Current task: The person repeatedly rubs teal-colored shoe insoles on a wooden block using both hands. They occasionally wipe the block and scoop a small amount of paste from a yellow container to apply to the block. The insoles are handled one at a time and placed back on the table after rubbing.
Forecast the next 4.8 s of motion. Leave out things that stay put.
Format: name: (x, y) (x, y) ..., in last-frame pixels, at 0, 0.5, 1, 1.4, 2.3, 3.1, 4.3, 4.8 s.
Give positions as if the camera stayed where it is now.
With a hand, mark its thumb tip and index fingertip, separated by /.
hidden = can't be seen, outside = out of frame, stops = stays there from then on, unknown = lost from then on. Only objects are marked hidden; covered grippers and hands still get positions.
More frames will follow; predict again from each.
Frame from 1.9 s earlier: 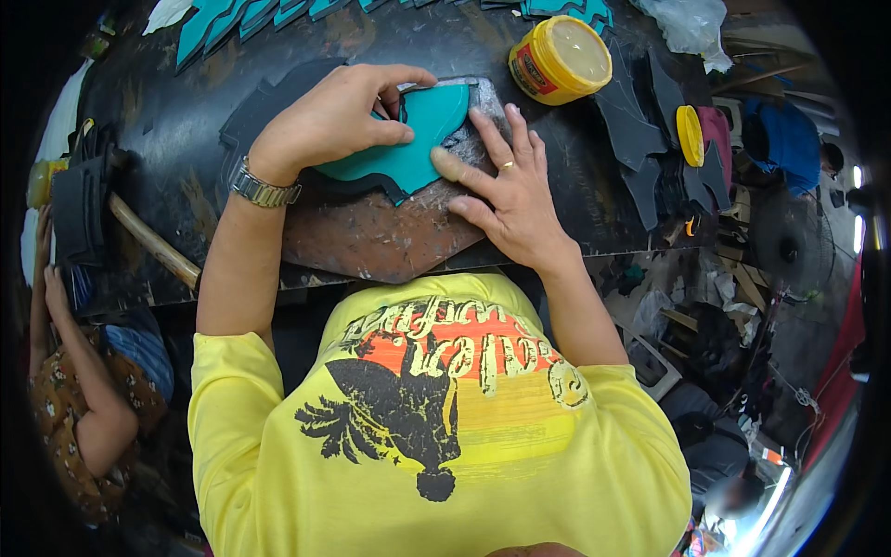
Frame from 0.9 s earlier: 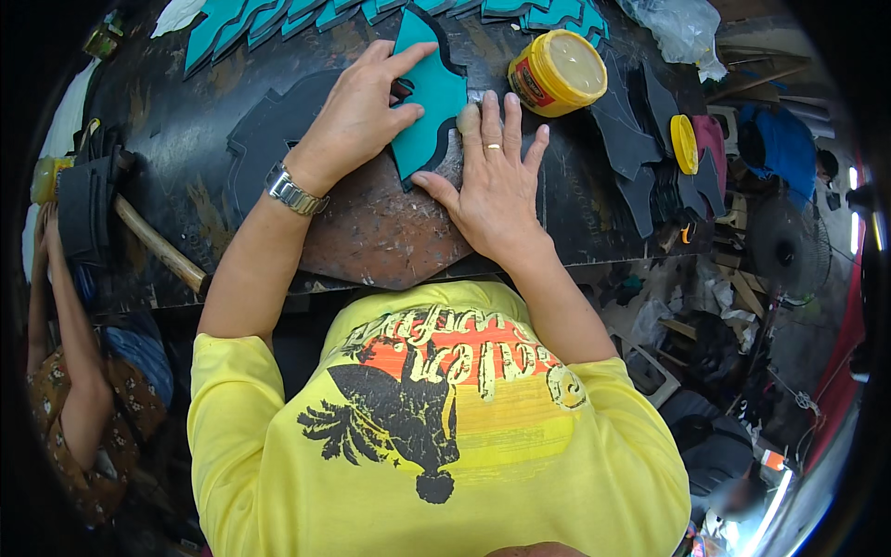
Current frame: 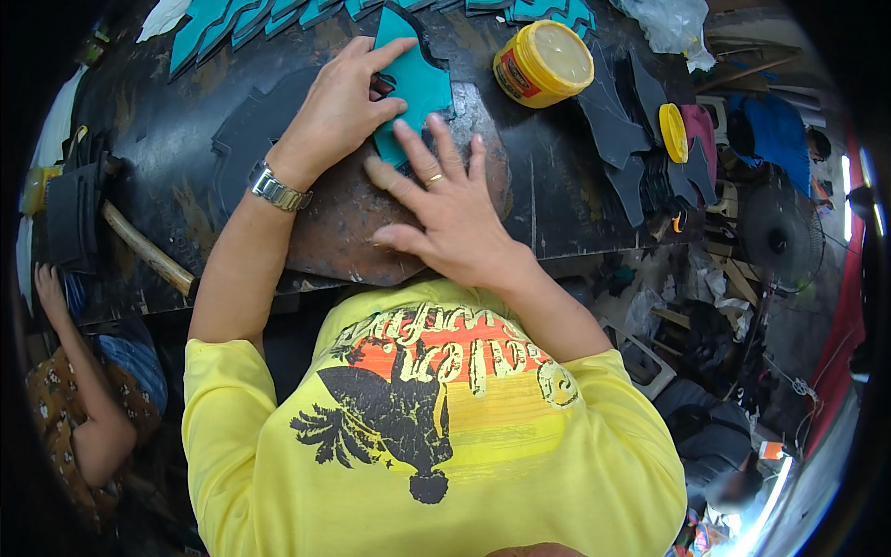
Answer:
teal insole piece with black edge: (415, 84) (410, 88) (414, 86) (409, 92) (411, 80) (378, 50) (370, 59) (362, 69)
left hand: (395, 100)/(416, 38) (396, 102)/(416, 39) (394, 101)/(414, 39) (395, 103)/(410, 40) (397, 96)/(411, 30) (366, 55)/outside (351, 64)/(341, 10) (336, 78)/(330, 22)
right hand: (376, 234)/(376, 156) (405, 176)/(422, 106) (387, 233)/(381, 168) (406, 166)/(444, 102) (365, 247)/(364, 181) (439, 165)/(467, 105) (432, 174)/(465, 105) (429, 180)/(466, 107)

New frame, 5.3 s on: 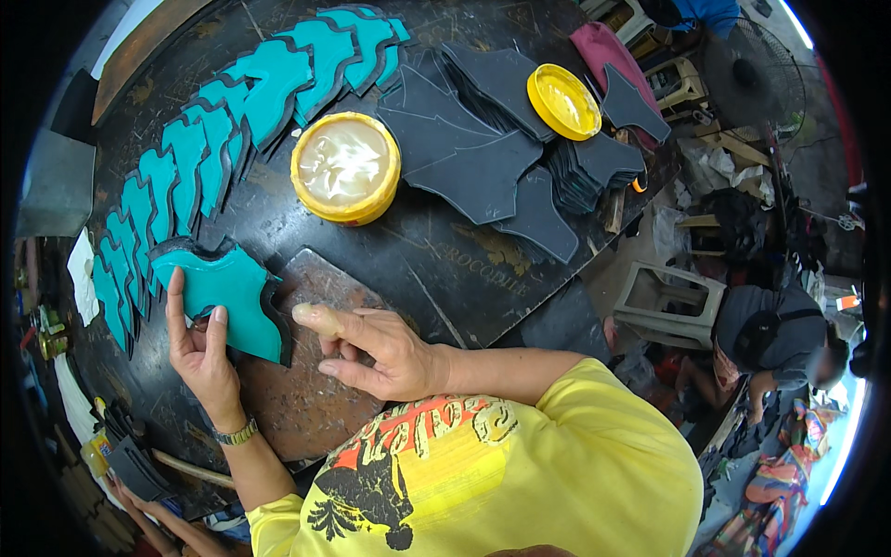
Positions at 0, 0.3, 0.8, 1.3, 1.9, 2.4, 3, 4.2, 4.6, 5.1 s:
teal insole piece with black edge: (227, 292) (227, 295) (161, 301) (106, 264) (228, 114) stops
teal insole piece with black edge: hidden hidden hidden (202, 392) (202, 392) (205, 380) (202, 374) (273, 396) stops
left hand: (217, 311)/(177, 273) (216, 310)/(176, 270) (154, 310)/(112, 285) (98, 259)/(80, 231) (204, 117)/(185, 82) (235, 360)/(190, 326) (214, 336)/(190, 319) (289, 347)/(263, 300) (285, 344)/(267, 301) (280, 357)/(259, 311)
right hand: (327, 369)/(297, 308) (326, 368)/(297, 304) (330, 355)/(301, 294) (339, 345)/(316, 285) (340, 345)/(312, 291) (361, 159)/(373, 130) (372, 301)/(361, 274) (346, 351)/(315, 316) (359, 361)/(338, 340) (332, 355)/(300, 297)

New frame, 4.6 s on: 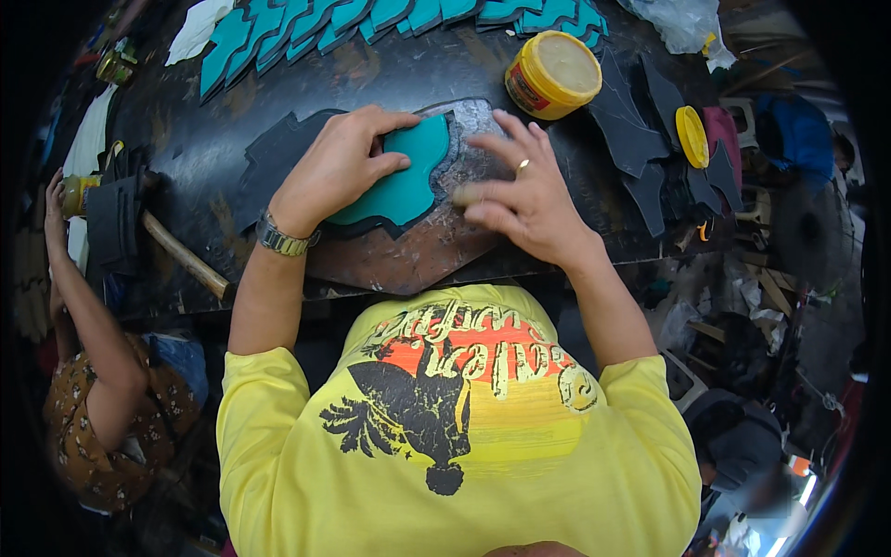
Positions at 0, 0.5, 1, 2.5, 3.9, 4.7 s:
teal insole piece with black edge: (397, 174) (399, 172) (400, 158) (407, 124) (419, 93) outside
teal insole piece with black edge: (278, 160) (278, 160) (278, 160) (278, 160) (278, 160) (307, 153)
left hand: (402, 163)/(412, 120) (390, 170)/(402, 121) (365, 154)/(386, 105) (396, 147)/(407, 84) (399, 110)/(406, 52) (319, 171)/(310, 117)
right hand: (469, 212)/(457, 186) (433, 202)/(441, 137) (515, 125)/(517, 112) (413, 194)/(444, 121) (422, 281)/(401, 232) (591, 79)/(599, 68)

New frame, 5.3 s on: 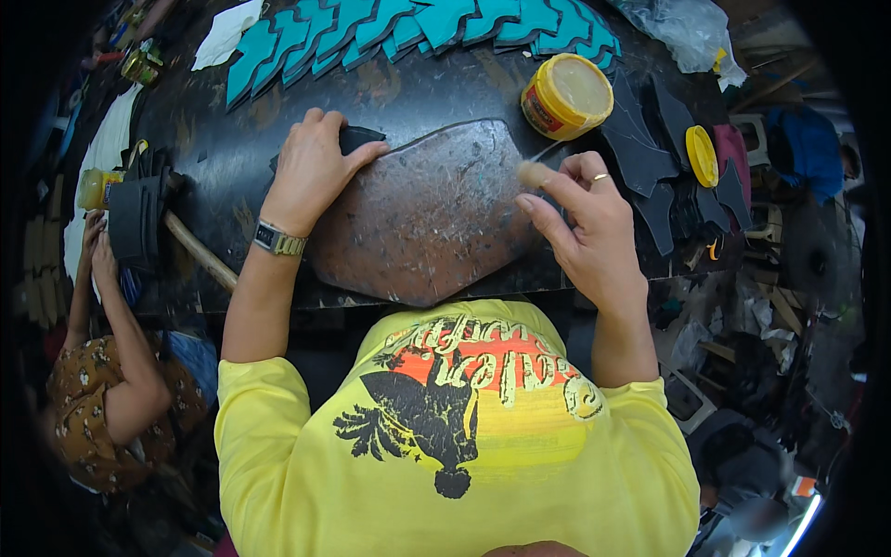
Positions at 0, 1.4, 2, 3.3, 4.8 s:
teal insole piece with black edge: (341, 150) (387, 198) (386, 200) (403, 172) (400, 170)
left hand: (379, 149)/(339, 128) (396, 182)/(415, 133) (394, 183)/(407, 143) (400, 139)/(375, 71) (409, 168)/(413, 101)
right hand: (528, 207)/(532, 178) (440, 189)/(432, 144) (428, 261)/(405, 216) (478, 191)/(491, 138) (438, 233)/(452, 173)

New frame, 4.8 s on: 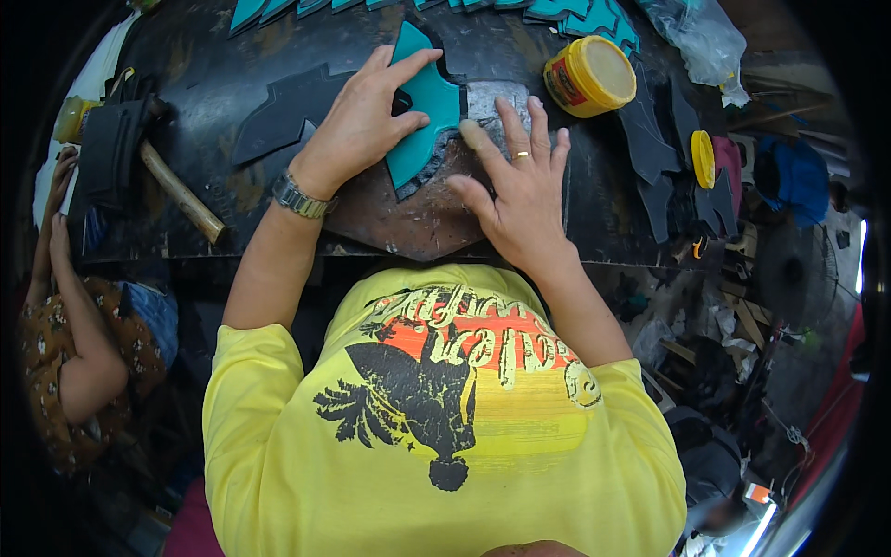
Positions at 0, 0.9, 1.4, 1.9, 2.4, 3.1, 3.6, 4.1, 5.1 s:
teal insole piece with black edge: (425, 109) (411, 19) outside stops
teal insole piece with black edge: (285, 114) (285, 114) (285, 114) (330, 104) (334, 80) (327, 41) (385, 147) (387, 148) (397, 94)
left hand: (421, 116)/(441, 48) (399, 10)/outside outside (309, 144)/(326, 81) (324, 105)/(331, 83) (312, 56)/(311, 41) (393, 118)/(376, 123) (399, 114)/(394, 111) (383, 85)/(361, 29)
right hand: (444, 186)/(467, 127) (460, 194)/(472, 130) (623, 93)/(627, 84) (595, 114)/(626, 91) (584, 156)/(588, 129) (520, 153)/(525, 118) (466, 139)/(463, 100) (447, 187)/(452, 130) (502, 132)/(487, 102)

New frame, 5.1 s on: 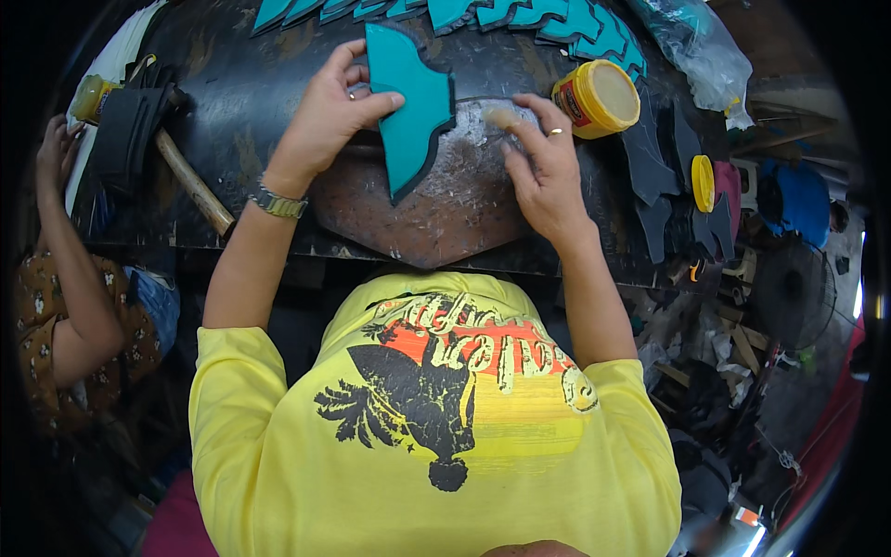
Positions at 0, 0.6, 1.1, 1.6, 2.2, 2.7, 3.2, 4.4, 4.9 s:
teal insole piece with black edge: (411, 106) (418, 117) (417, 119) (420, 115) (403, 121) (403, 123) (392, 123) (414, 121) (413, 121)
yellow plastic jar lid: (702, 184) (702, 184) (702, 184) (702, 184) (702, 173) (665, 130) (597, 82) (617, 91) (617, 91)
left hand: (398, 96)/(380, 40) (403, 110)/(413, 70) (407, 117)/(415, 67) (403, 114)/(408, 63) (394, 117)/(398, 67) (391, 118)/(396, 69) (385, 119)/(393, 70) (403, 118)/(410, 72) (405, 119)/(413, 72)
right hand: (508, 149)/(495, 119) (481, 130)/(464, 118) (444, 184)/(443, 131) (419, 248)/(401, 197) (693, 169)/(725, 148) (692, 128)/(733, 91) (626, 53)/(642, 24) (514, 167)/(487, 129) (421, 209)/(430, 139)

